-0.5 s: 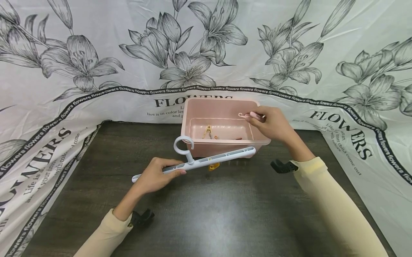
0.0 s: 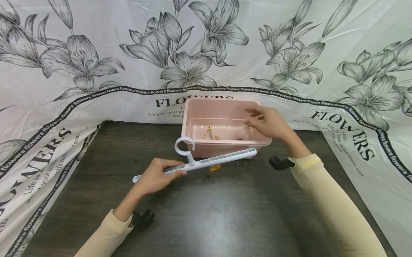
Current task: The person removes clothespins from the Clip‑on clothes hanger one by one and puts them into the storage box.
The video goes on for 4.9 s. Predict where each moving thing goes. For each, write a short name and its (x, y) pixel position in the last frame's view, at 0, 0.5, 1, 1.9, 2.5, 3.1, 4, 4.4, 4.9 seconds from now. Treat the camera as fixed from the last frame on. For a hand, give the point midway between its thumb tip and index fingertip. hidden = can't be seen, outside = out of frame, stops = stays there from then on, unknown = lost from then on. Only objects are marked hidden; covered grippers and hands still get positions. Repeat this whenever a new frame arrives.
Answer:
yellow clothespin with hook: (215, 167) (215, 167) (215, 167) (217, 167) (219, 166) (219, 163) (223, 163) (225, 163) (230, 166)
right hand: (244, 115) (248, 117) (251, 124) (254, 141) (248, 155) (239, 166) (221, 166) (217, 168) (222, 171)

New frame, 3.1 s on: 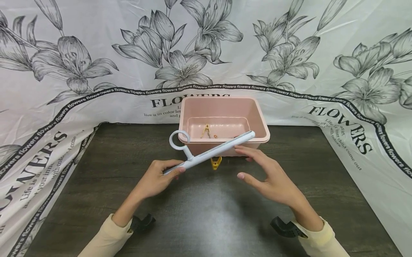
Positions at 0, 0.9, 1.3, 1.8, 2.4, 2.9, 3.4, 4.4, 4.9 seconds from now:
light blue clip-on clothes hanger: (192, 161) (195, 163) (197, 164) (198, 166) (198, 168) (197, 169) (197, 169) (197, 168) (195, 166)
yellow clothespin with hook: (216, 162) (220, 162) (222, 162) (228, 164) (229, 165) (230, 165) (230, 166) (238, 161) (237, 163)
left hand: (183, 168) (187, 171) (188, 172) (189, 174) (189, 177) (189, 178) (189, 179) (189, 177) (188, 174)
right hand: (236, 164) (219, 165) (215, 167) (220, 170) (222, 171) (221, 171) (221, 172) (228, 164) (229, 166)

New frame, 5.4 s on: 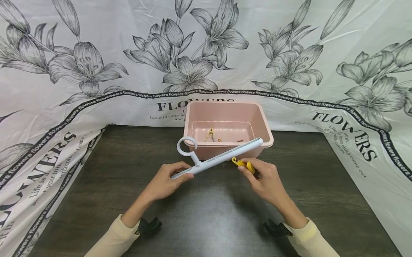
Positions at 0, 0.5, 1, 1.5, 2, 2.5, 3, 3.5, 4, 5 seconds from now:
light blue clip-on clothes hanger: (199, 167) (199, 167) (198, 166) (199, 167) (200, 169) (200, 170) (200, 172) (201, 171) (203, 174) (215, 185)
yellow clothespin with hook: (245, 165) (253, 153) (256, 139) (252, 124) (253, 113) (250, 110) hidden hidden hidden hidden
left hand: (192, 175) (190, 174) (190, 175) (190, 175) (191, 177) (191, 178) (191, 179) (192, 179) (193, 180) (194, 190)
right hand: (238, 168) (245, 156) (250, 142) (247, 128) (246, 116) (245, 114) (244, 116) (247, 134) (239, 162) (247, 187)

